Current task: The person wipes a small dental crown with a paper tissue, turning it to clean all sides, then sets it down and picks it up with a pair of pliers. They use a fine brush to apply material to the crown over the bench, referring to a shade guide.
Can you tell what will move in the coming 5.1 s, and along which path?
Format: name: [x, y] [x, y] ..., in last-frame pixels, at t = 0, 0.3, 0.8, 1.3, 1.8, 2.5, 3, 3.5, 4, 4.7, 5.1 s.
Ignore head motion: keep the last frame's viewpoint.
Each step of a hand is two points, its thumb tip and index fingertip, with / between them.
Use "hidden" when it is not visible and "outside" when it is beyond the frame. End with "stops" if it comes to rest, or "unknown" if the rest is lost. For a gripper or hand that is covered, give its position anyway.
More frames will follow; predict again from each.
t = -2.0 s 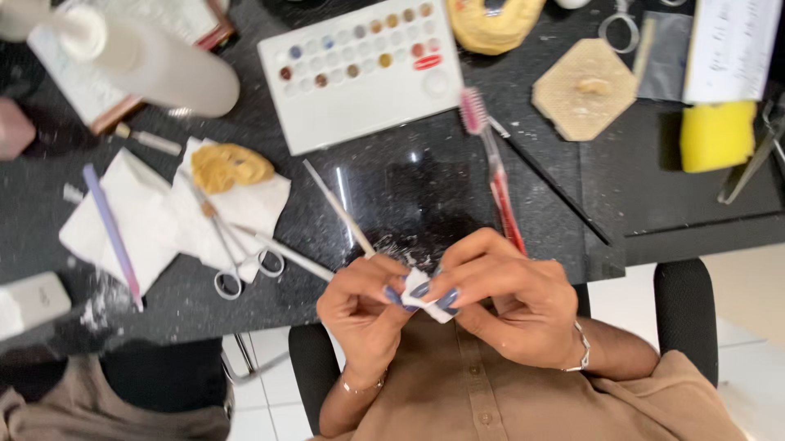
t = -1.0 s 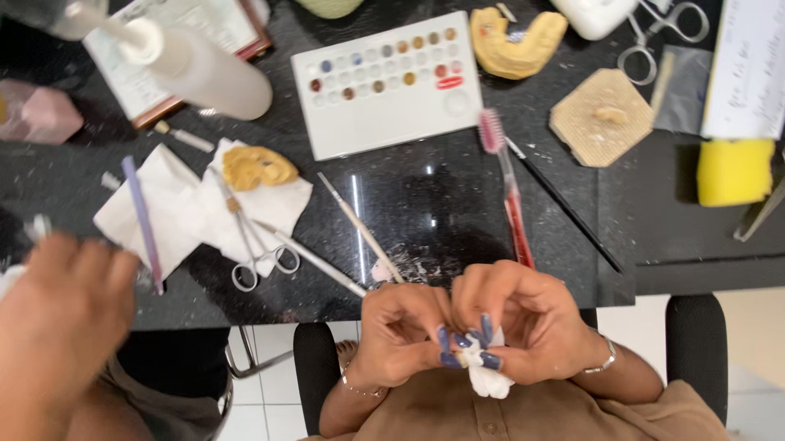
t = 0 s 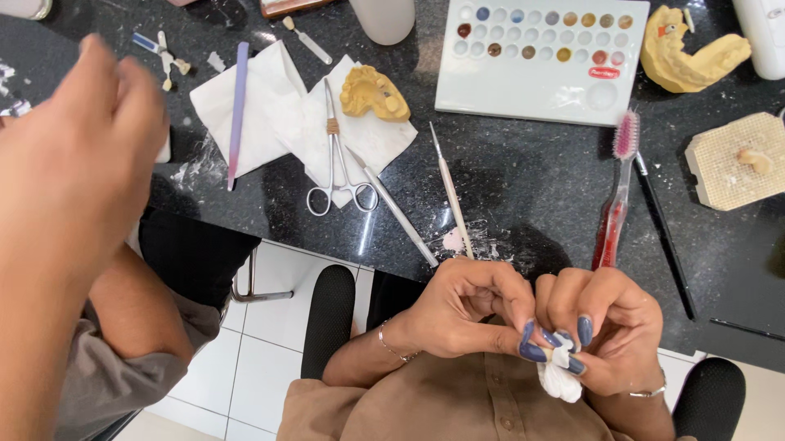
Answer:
crumpled white paper tissue: [559, 375] [568, 362] [544, 386] [540, 386] [548, 380] [546, 378] [545, 381] [545, 375] [537, 373] [547, 375] [546, 388]
small ivory dental crown: [547, 353] [539, 356] [526, 361] [522, 359] [518, 356] [528, 353] [525, 356] [526, 350] [522, 349] [524, 348] [520, 358]
left hand: [523, 343]/[523, 322] [533, 338]/[526, 324] [510, 362]/[491, 343] [508, 353]/[485, 336] [506, 350]/[488, 322] [512, 349]/[488, 336] [511, 351]/[480, 339] [510, 347]/[480, 336] [506, 343]/[478, 330] [512, 346]/[484, 322] [508, 354]/[487, 327]
right hand: [562, 358]/[588, 334] [568, 346]/[600, 322] [553, 375]/[570, 343] [542, 368]/[559, 336] [548, 358]/[552, 327] [548, 360]/[563, 334] [547, 363]/[564, 337] [546, 359]/[559, 332] [543, 361]/[557, 331] [549, 358]/[554, 329] [552, 375]/[553, 353]

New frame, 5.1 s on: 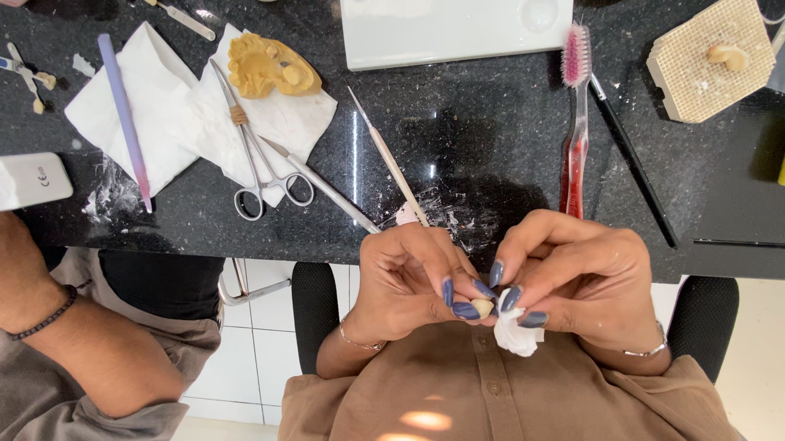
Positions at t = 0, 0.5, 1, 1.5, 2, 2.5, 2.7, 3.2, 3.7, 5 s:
crumpled white paper tissue: [516, 333] [511, 325] [511, 326] [512, 327] [512, 322] [515, 324] [515, 324] [514, 330] [512, 334] [514, 297]
small ivory dental crown: [482, 307] [492, 300] [488, 300] [490, 303] [488, 296] [487, 294] [487, 292] [485, 296] [499, 310] [498, 273]
left hand: [468, 306]/[443, 282] [475, 303]/[458, 290] [474, 303]/[452, 296] [473, 300]/[452, 292] [475, 297]/[450, 284] [477, 293]/[441, 278] [475, 288]/[439, 271] [470, 294]/[441, 267] [487, 298]/[460, 301] [482, 275]/[433, 306]
right hand: [522, 317]/[520, 294] [505, 308]/[515, 288] [502, 311]/[512, 290] [505, 311]/[514, 291] [506, 307]/[512, 284] [507, 302]/[512, 282] [504, 302]/[512, 284] [512, 310]/[527, 282] [505, 310]/[514, 298] [510, 271]/[506, 261]

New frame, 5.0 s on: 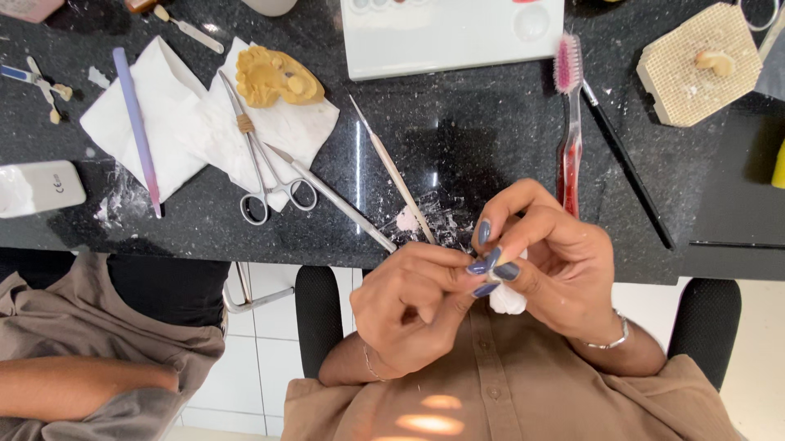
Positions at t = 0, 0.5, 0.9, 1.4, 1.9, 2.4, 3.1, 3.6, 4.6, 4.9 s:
crumpled white paper tissue: [508, 298] [517, 294] [522, 312] [515, 287] [520, 296] [533, 298] [559, 311] [550, 279] [566, 276] [564, 299]
small ivory dental crown: [493, 274] [505, 269] [501, 287] [495, 259] [483, 286] [474, 283] [470, 284] [479, 265] [488, 298] [501, 300]
left hand: [477, 276]/[430, 306] [490, 272]/[437, 308] [487, 281]/[431, 309] [479, 262]/[435, 296] [475, 286]/[439, 260] [468, 278]/[439, 248] [453, 274]/[451, 245] [463, 270]/[471, 255] [488, 297]/[472, 282] [489, 301]/[470, 290]
right hand: [504, 272]/[500, 262] [517, 273]/[514, 265] [515, 285]/[511, 274] [500, 256]/[501, 249] [521, 253]/[512, 248] [549, 306]/[523, 264] [611, 319]/[586, 276] [540, 289]/[543, 266] [543, 285]/[558, 260] [542, 306]/[546, 286]

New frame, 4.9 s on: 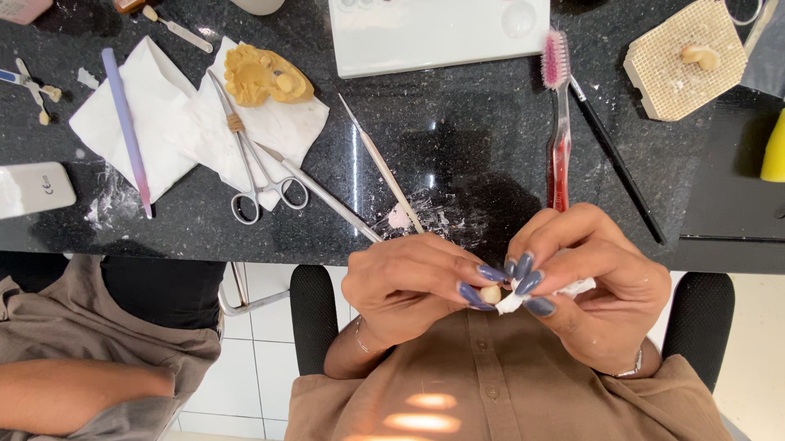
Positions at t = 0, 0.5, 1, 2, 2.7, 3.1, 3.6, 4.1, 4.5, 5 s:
crumpled white paper tissue: [552, 290] [537, 289] [528, 271] [517, 229] [474, 223] [472, 240] [490, 281] [472, 244] [483, 262] [486, 269]
small ivory dental crown: [491, 294] [485, 284] [479, 275] [422, 214] [457, 250] hidden hidden hidden hidden [481, 291]
left hand: [480, 296]/[460, 283] [476, 288]/[451, 274] [467, 267]/[451, 250] [409, 221]/[416, 206] [449, 254]/[430, 227] [465, 272]/[438, 248] [474, 299]/[450, 272] [470, 281]/[443, 264] [477, 293]/[457, 275] [478, 293]/[459, 272]
right hand: [530, 298]/[535, 279] [507, 295]/[517, 279] [503, 274]/[514, 270] [519, 234]/[562, 210] [511, 261]/[515, 233] [494, 266]/[497, 248] [512, 288]/[500, 266] [497, 287]/[499, 264] [507, 298]/[517, 278] [512, 295]/[516, 276]

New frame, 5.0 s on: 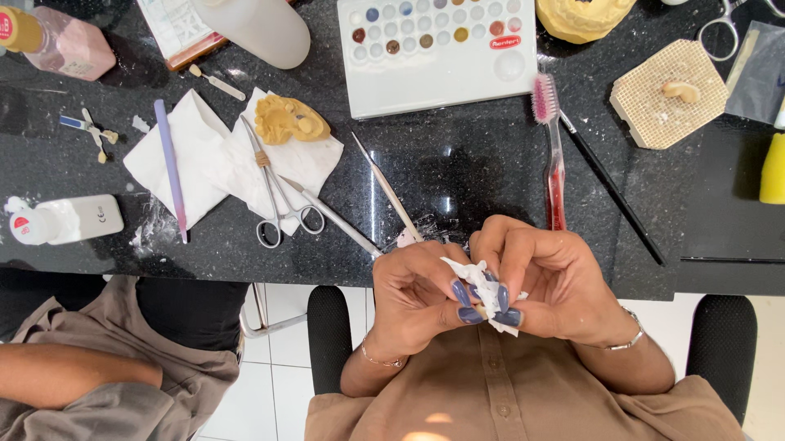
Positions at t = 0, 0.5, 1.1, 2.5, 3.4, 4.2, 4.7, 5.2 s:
crumpled white paper tissue: [485, 292] [486, 280] [489, 293] [490, 310] [503, 300] [500, 306] [495, 312] [496, 291]
left hand: [477, 314]/[460, 294] [477, 306]/[458, 289] [482, 316]/[466, 287] [478, 330]/[460, 301] [485, 316]/[469, 300] [480, 313]/[464, 294] [477, 325]/[445, 295] [485, 307]/[453, 288]
right hand: [509, 316]/[513, 298] [514, 307]/[516, 292] [508, 319]/[516, 300] [502, 332]/[504, 313] [512, 317]/[510, 291] [510, 319]/[507, 293] [505, 326]/[505, 300] [504, 307]/[505, 285]

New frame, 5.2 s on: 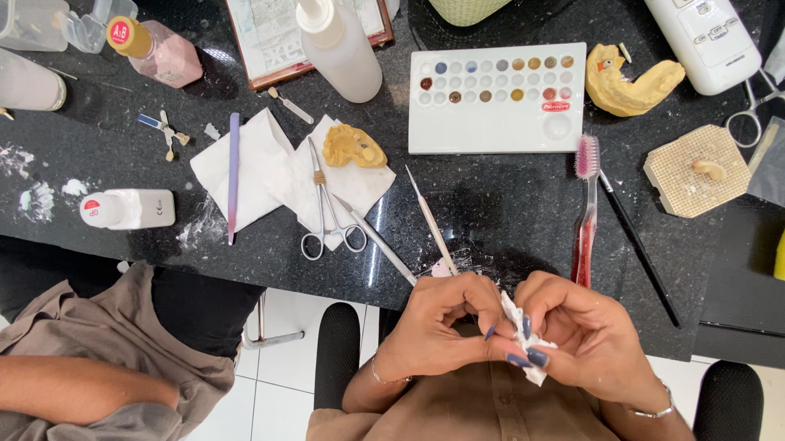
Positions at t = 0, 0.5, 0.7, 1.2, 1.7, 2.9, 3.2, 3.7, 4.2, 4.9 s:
crumpled white paper tissue: [522, 338] [527, 345] [529, 357] [526, 349] [526, 341] [553, 312] [561, 326] [537, 330] [533, 315] [547, 286]
small ivory dental crown: hidden hidden hidden hidden hidden [515, 316] [512, 327] hidden hidden [520, 291]
left hand: [513, 352]/[484, 330] [517, 357]/[485, 332] [518, 364]/[480, 333] [518, 355]/[471, 325] [519, 352]/[471, 329] [506, 322]/[510, 301] [505, 325]/[507, 308] [518, 320]/[511, 297] [515, 308]/[492, 279] [514, 292]/[493, 270]
right hand: [529, 355]/[531, 333] [535, 363]/[535, 341] [540, 376]/[537, 350] [538, 367]/[537, 344] [534, 357]/[533, 337] [569, 320]/[581, 296] [572, 331]/[585, 290] [547, 334]/[564, 318] [517, 340]/[547, 297] [554, 301]/[559, 278]

